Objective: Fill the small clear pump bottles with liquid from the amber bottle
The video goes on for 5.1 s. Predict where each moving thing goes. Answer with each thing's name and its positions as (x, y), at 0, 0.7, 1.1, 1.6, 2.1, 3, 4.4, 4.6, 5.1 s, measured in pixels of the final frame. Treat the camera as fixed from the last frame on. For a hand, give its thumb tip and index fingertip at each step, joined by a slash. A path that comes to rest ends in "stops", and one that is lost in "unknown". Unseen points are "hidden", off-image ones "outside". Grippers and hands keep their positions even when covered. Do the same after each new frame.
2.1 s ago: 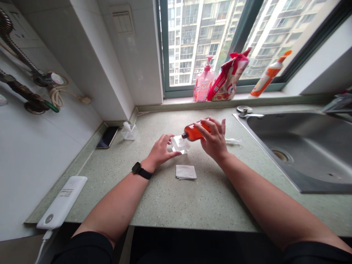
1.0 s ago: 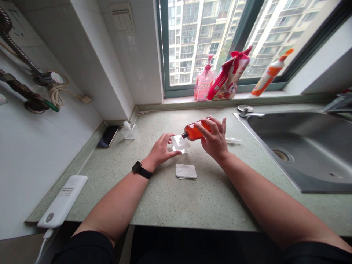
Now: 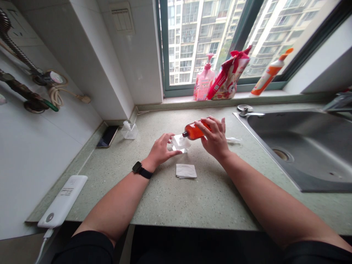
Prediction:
amber bottle: (196, 130) (198, 129) (210, 122) (205, 125) stops
white pump head with tube: (234, 140) (234, 140) (234, 140) (234, 140) (234, 140) (234, 140) (201, 135) stops
right hand: (203, 134)/(194, 122) (200, 134)/(200, 118) (202, 130)/(214, 115) (199, 132)/(208, 123) (197, 133)/(206, 123) (228, 144)/(229, 135) (201, 137)/(201, 135) (201, 139)/(201, 137) (196, 139)/(198, 134)

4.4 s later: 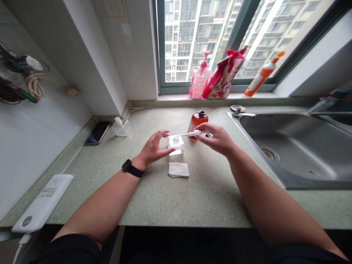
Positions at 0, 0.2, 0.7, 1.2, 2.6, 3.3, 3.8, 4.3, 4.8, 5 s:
white pump head with tube: (194, 133) (194, 135) (194, 132) (184, 135) (182, 138) stops
left hand: (175, 151)/(170, 134) (176, 152)/(173, 135) (176, 151)/(176, 136) (178, 155)/(175, 135) (178, 153)/(177, 139) (178, 153)/(176, 139) (178, 155)/(176, 137) stops
right hand: (194, 136)/(195, 134) (194, 137)/(194, 136) (189, 137)/(192, 132) (181, 142)/(182, 133) (180, 144)/(180, 136) (180, 142)/(183, 142) (178, 143)/(177, 139) (180, 142)/(182, 138) (182, 142)/(180, 140) (183, 141)/(182, 139)

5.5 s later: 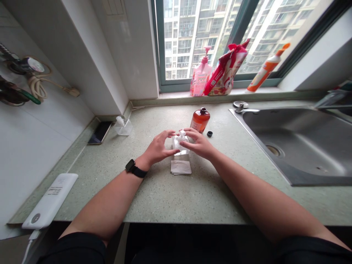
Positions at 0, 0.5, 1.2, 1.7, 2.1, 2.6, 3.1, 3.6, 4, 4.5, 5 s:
small clear square bottle: (180, 146) (180, 146) (180, 146) (179, 145) (179, 145) (180, 146) (181, 145) (229, 112) (226, 120) stops
white pump head with tube: (182, 134) (182, 134) (182, 134) (180, 134) (181, 133) (182, 133) (185, 133) (252, 98) (239, 111) (235, 111) (233, 113)
left hand: (180, 152)/(176, 134) (180, 152)/(177, 134) (181, 152)/(177, 135) (182, 152)/(176, 134) (181, 152)/(177, 134) (176, 144)/(173, 133) (173, 141)/(170, 132) (170, 138)/(170, 134) (169, 137)/(170, 135) (171, 138)/(170, 136) (172, 141)/(171, 137)
right hand: (179, 143)/(177, 137) (180, 142)/(179, 137) (180, 141)/(178, 136) (177, 140)/(178, 137) (177, 142)/(178, 137) (174, 143)/(179, 137) (178, 141)/(181, 137) (237, 106)/(235, 103) (231, 114)/(235, 113) (228, 116)/(235, 112) (224, 119)/(235, 114)

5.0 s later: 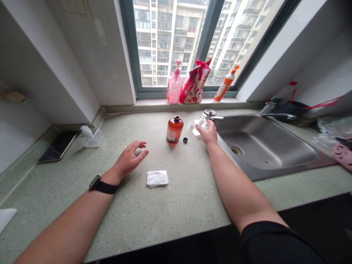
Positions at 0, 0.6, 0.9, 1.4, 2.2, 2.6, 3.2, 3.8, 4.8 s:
small clear square bottle: (92, 138) (92, 138) (92, 138) (93, 139) (122, 134) (148, 151) stops
white pump head with tube: (86, 131) (86, 131) (86, 131) (86, 131) (112, 138) (157, 146) stops
left hand: (148, 151)/(147, 146) (148, 153)/(148, 145) (142, 147)/(141, 141) (98, 136)/(71, 128) (128, 139)/(116, 130) (159, 161)/(149, 144) (159, 163)/(153, 146) (158, 161)/(151, 144) (158, 162)/(148, 137)
right hand: (196, 125)/(206, 121) (176, 137)/(173, 138) (159, 157)/(157, 160) (159, 158)/(157, 159) (160, 153)/(155, 148) (157, 151)/(156, 142) (154, 154)/(154, 148) (155, 154)/(152, 145) (155, 152)/(158, 138)

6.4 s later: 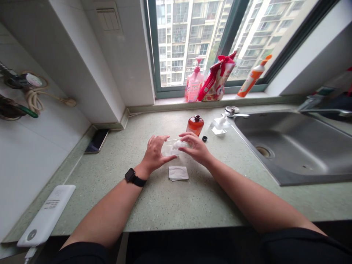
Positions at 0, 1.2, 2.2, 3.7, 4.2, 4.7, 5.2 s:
white pump head with tube: (180, 145) (186, 145) (220, 118) (218, 141) (221, 143) stops
left hand: (177, 157)/(171, 138) (171, 151)/(168, 135) (170, 149)/(163, 134) (169, 150)/(164, 135) (171, 151)/(165, 135) (172, 151)/(166, 136) (169, 154)/(165, 135)
right hand: (178, 149)/(179, 143) (182, 147)/(181, 142) (218, 124)/(217, 119) (219, 144)/(218, 140) (215, 123)/(217, 121) (189, 135)/(200, 123) (189, 136)/(196, 127)

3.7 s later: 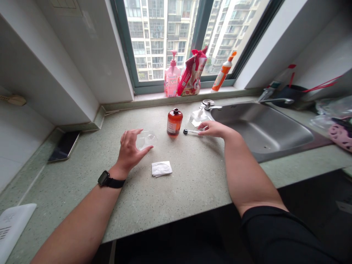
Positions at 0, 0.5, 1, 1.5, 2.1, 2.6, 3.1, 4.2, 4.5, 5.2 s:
amber bottle: (174, 122) (174, 122) (174, 123) (174, 123) (168, 124) stops
small clear square bottle: (146, 140) (146, 141) (152, 142) (152, 143) (152, 143) (150, 142) (152, 142) (152, 142) (152, 142) hidden
left hand: (151, 146)/(143, 131) (152, 147)/(144, 132) (154, 147)/(146, 133) (151, 151)/(145, 132) (151, 149)/(145, 139) stops
right hand: (198, 136)/(198, 132) (192, 116)/(194, 114) (170, 130)/(179, 117) (171, 131)/(176, 122) (168, 134)/(172, 120) (173, 131)/(171, 120) (176, 132)/(170, 121) stops

